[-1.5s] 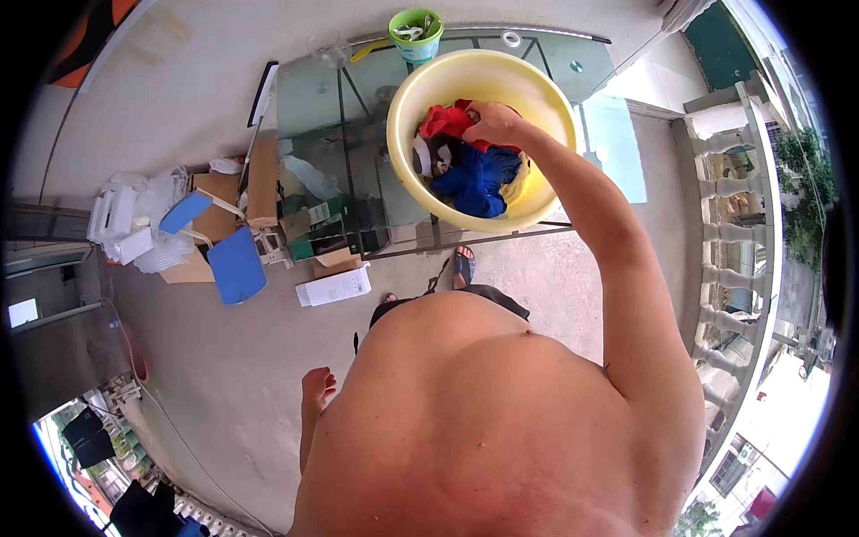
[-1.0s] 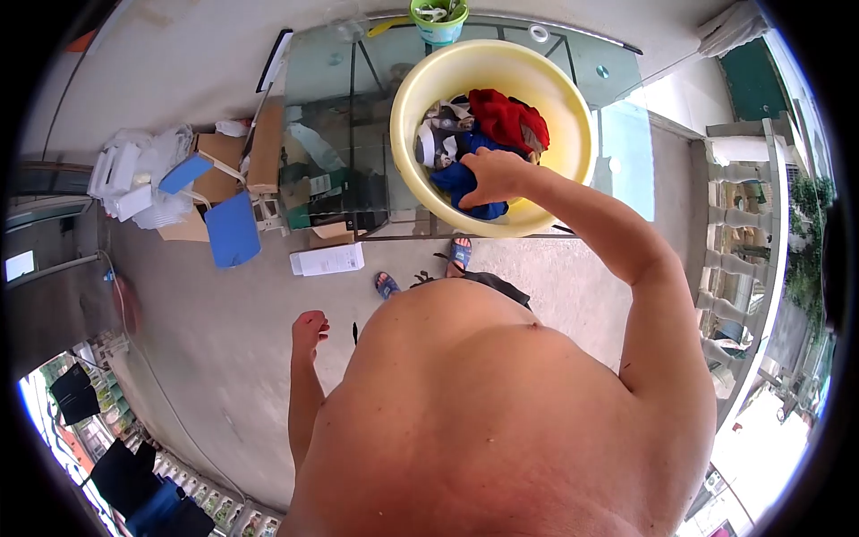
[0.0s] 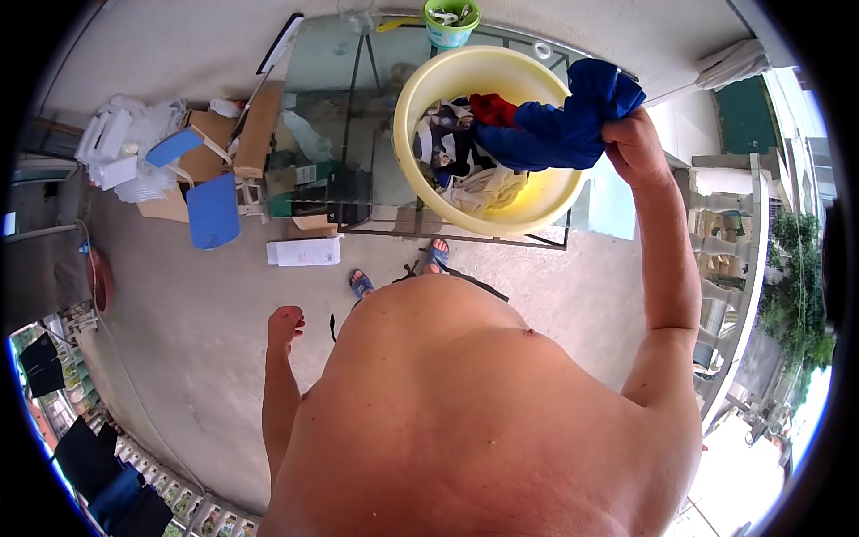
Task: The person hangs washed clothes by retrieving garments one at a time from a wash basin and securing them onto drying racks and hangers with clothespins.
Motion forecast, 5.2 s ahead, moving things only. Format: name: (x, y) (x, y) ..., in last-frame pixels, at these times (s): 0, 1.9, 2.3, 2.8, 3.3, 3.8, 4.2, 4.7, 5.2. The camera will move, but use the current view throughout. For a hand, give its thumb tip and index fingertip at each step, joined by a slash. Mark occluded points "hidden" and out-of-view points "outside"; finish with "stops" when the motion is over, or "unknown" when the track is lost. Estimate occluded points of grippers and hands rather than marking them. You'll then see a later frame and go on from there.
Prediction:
blue track pants with white stripes: (564, 124) (98, 381) (160, 456) (190, 488) (189, 483) (152, 452) (128, 431) (111, 429) (86, 421)
left hand: (299, 311)/(300, 312) (140, 416)/(134, 407) (139, 520)/(135, 512) (142, 509)/(138, 505) (184, 520)/(185, 516) (144, 498)/(142, 492) (126, 482)/(126, 478) (114, 472)/(112, 468) (88, 452)/(89, 452)

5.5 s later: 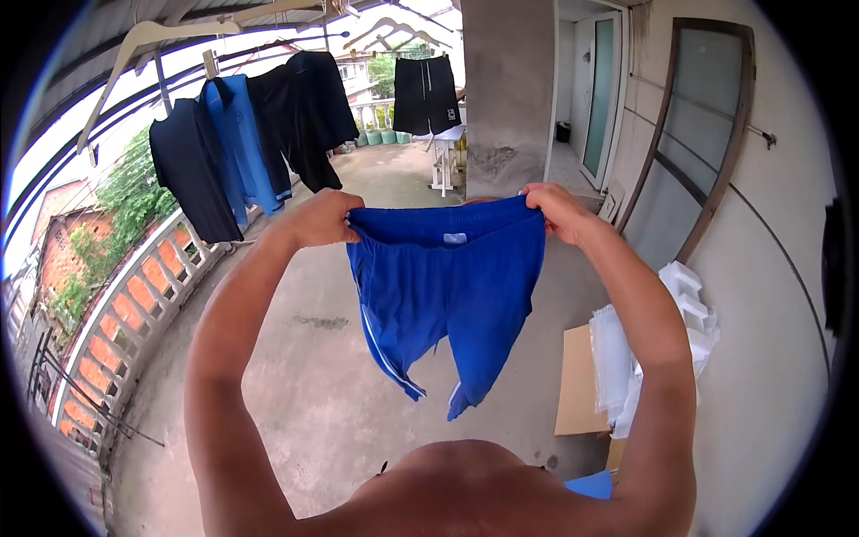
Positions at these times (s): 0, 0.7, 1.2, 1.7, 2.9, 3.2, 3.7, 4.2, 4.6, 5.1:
blue track pants with white stripes: (447, 285) (426, 177) (427, 135) (427, 113) (384, 89) (387, 86) (391, 89) (387, 89) (391, 87) (406, 86)
cream hanger with metal clips: (383, 27) (383, 27) (383, 27) (383, 27) (400, 44) stops
left hand: (356, 237)/(356, 219) (378, 129)/(374, 130) (377, 95)/(374, 99) (400, 82)/(397, 84) (374, 51)/(374, 55) stops
right hand: (525, 206)/(521, 205) (481, 136)/(484, 135) (490, 92)/(490, 91) (432, 75)/(430, 75) (377, 62)/(378, 63) (379, 63)/(380, 63) (383, 63)/(384, 64) (381, 59)/(383, 60) (394, 58)/(398, 60) (430, 60)/(432, 59)

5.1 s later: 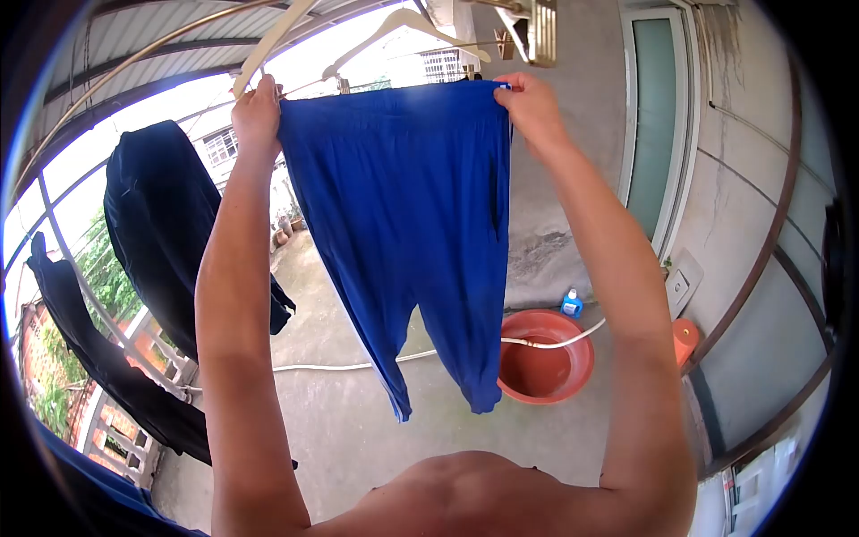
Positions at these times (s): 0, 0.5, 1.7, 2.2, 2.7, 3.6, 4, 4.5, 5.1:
blue track pants with white stripes: (409, 215) (417, 206) (421, 218) (422, 223) (422, 212) (429, 225) (448, 256) stops
cream hanger with metal clips: (376, 47) (404, 38) (402, 25) (399, 34) (401, 33) (390, 32) (426, 54) hidden hidden
left hand: (272, 80)/(283, 89) (285, 73)/(295, 84) (515, 25)/(494, 36) (499, 22)/(481, 39) (511, 29)/(504, 38) (509, 35)/(487, 33) (322, 148)/(315, 136) outside unknown
right hand: (494, 95)/(492, 87) (517, 51)/(520, 49) (508, 57)/(509, 51) (509, 69)/(509, 65) (510, 55)/(511, 51) (515, 45)/(528, 48) (559, 149)/(561, 147) (550, 463)/(558, 462) outside

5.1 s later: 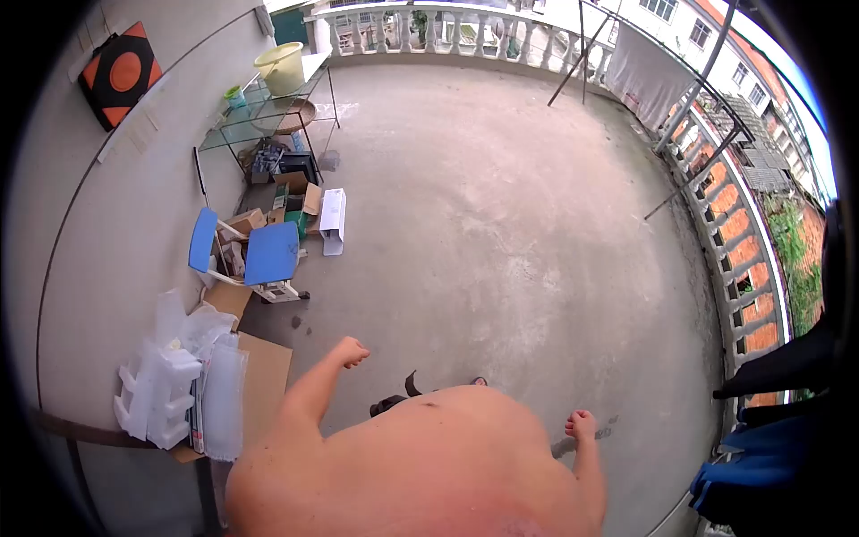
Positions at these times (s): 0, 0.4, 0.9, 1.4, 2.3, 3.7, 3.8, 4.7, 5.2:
red garment with gray patch: hidden hidden hidden (280, 61) (280, 61) (263, 60) (261, 64) (275, 52) (297, 41)
left hand: (368, 354)/(364, 358) (360, 340)/(358, 344) (311, 203)/(310, 207) (339, 173)/(338, 176) (293, 115)/(294, 118) (278, 32)/(266, 41) (279, 35)/(266, 42) (285, 22)/(281, 25) (315, 40)/(311, 42)
right hand: (571, 416)/(571, 416) (558, 330)/(558, 332) (469, 185)/(470, 189) (477, 121)/(478, 123) (293, 37)/(292, 38) (273, 31)/(264, 34) (272, 34)/(265, 37) (266, 36)/(263, 39) (282, 10)/(281, 12)

